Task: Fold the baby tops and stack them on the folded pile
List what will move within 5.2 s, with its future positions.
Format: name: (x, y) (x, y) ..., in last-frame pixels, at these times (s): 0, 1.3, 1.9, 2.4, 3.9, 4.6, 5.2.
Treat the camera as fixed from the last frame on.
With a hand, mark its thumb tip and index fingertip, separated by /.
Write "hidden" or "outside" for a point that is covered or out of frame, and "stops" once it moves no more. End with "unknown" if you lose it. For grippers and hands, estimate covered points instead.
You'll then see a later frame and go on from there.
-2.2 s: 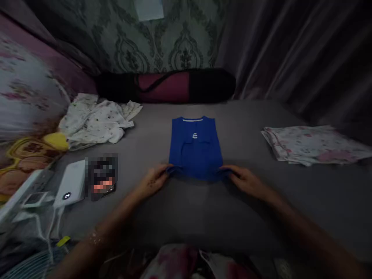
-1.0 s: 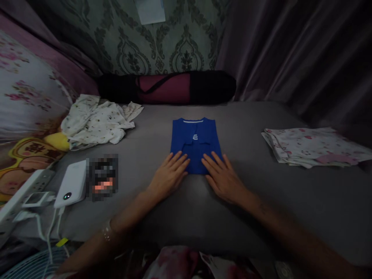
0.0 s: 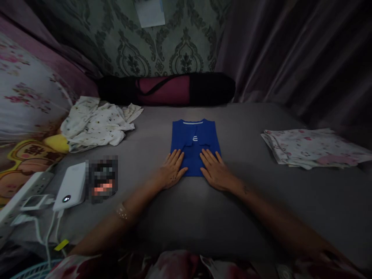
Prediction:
blue baby top: (195, 148) (195, 148) (195, 148) (195, 148) (198, 164) (196, 151) (195, 150)
left hand: (188, 168)/(184, 153) (189, 160)/(184, 146) (189, 159)/(191, 145) (179, 177)/(182, 166) (163, 189)/(176, 181) (175, 139)/(177, 139) (175, 138)/(174, 140)
right hand: (201, 168)/(200, 153) (202, 155)/(205, 143) (193, 157)/(193, 146) (215, 178)/(211, 166) (238, 193)/(221, 183) (218, 137)/(216, 142) (215, 136)/(217, 141)

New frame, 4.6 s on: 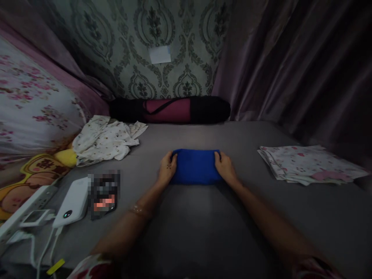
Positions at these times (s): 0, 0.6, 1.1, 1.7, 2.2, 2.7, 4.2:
left hand: (176, 154)/(178, 155) (176, 154)/(175, 156) (177, 153)/(173, 156) (174, 174)/(172, 170) (172, 175)/(172, 170) (185, 163)/(190, 158) (174, 159)/(176, 152)
right hand: (216, 153)/(215, 158) (214, 152)/(216, 157) (215, 151)/(216, 158) (219, 172)/(219, 170) (220, 176)/(220, 170) (200, 160)/(196, 153) (191, 159)/(195, 151)

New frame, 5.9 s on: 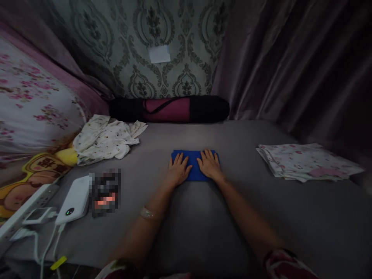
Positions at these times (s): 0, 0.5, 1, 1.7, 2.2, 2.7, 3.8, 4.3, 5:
blue baby top: (196, 165) (196, 165) (196, 165) (203, 135) (200, 157) (200, 160) stops
left hand: (192, 166)/(188, 157) (178, 155)/(176, 152) (179, 155)/(177, 153) (181, 133)/(182, 126) (175, 167)/(184, 164) (189, 153)/(191, 150) (191, 156)/(194, 152) (193, 155)/(190, 147) (192, 155)/(185, 147)
right hand: (199, 158)/(201, 152) (214, 153)/(216, 155) (211, 153)/(210, 150) (227, 139)/(228, 136) (226, 166)/(218, 163) (212, 148)/(207, 143) (197, 154)/(198, 148) (195, 156)/(195, 148) (203, 153)/(209, 148)

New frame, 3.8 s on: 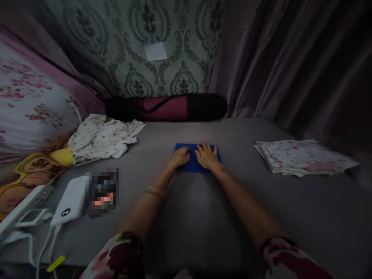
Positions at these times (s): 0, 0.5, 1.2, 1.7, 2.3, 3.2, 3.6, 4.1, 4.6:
left hand: (189, 154)/(192, 150) (191, 153)/(188, 145) (190, 153)/(184, 145) (176, 146)/(176, 140) (171, 147)/(171, 139) (166, 145)/(168, 138) (185, 148)/(187, 143) (190, 154)/(190, 147) (194, 155)/(188, 147)
right hand: (196, 151)/(196, 146) (193, 154)/(193, 146) (201, 151)/(207, 146) (200, 151)/(206, 145) (190, 153)/(194, 145) (171, 154)/(175, 146) (189, 151)/(190, 144) (192, 155)/(192, 147) (197, 154)/(199, 147)

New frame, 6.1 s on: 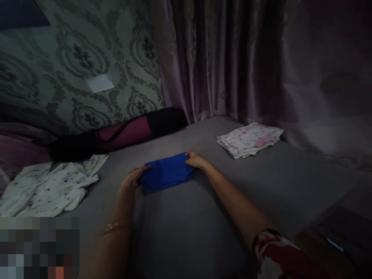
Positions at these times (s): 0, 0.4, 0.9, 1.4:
blue baby top: (167, 172) (190, 155) (245, 135) (250, 129)
right hand: (187, 163)/(184, 156) (210, 150)/(205, 149) (258, 128)/(254, 125) (265, 121)/(258, 116)

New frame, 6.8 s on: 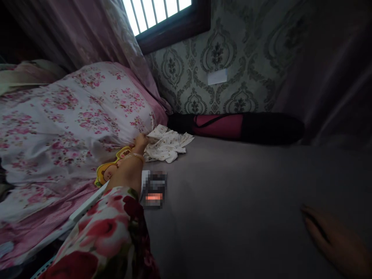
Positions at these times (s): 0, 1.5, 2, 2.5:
cream baby top with small prints: (160, 141) (271, 181) (257, 183) (274, 189)
left hand: (149, 138)/(149, 136) (263, 137)/(254, 145) (250, 145)/(241, 154) (257, 163)/(251, 164)
right hand: (305, 222)/(299, 211) (296, 160)/(294, 159) (270, 175)/(266, 175) (299, 170)/(293, 172)

